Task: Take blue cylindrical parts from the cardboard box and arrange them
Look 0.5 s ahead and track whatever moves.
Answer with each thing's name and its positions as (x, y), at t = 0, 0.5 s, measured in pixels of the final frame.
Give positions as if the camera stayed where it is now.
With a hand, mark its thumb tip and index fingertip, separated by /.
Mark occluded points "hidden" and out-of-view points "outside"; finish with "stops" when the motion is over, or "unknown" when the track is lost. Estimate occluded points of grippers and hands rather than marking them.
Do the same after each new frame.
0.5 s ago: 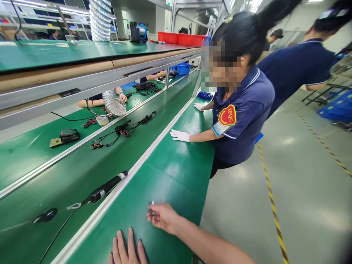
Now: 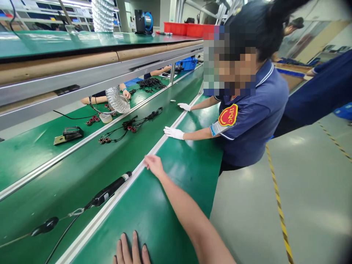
right hand: (146, 152)/(147, 155) (143, 166)/(144, 170)

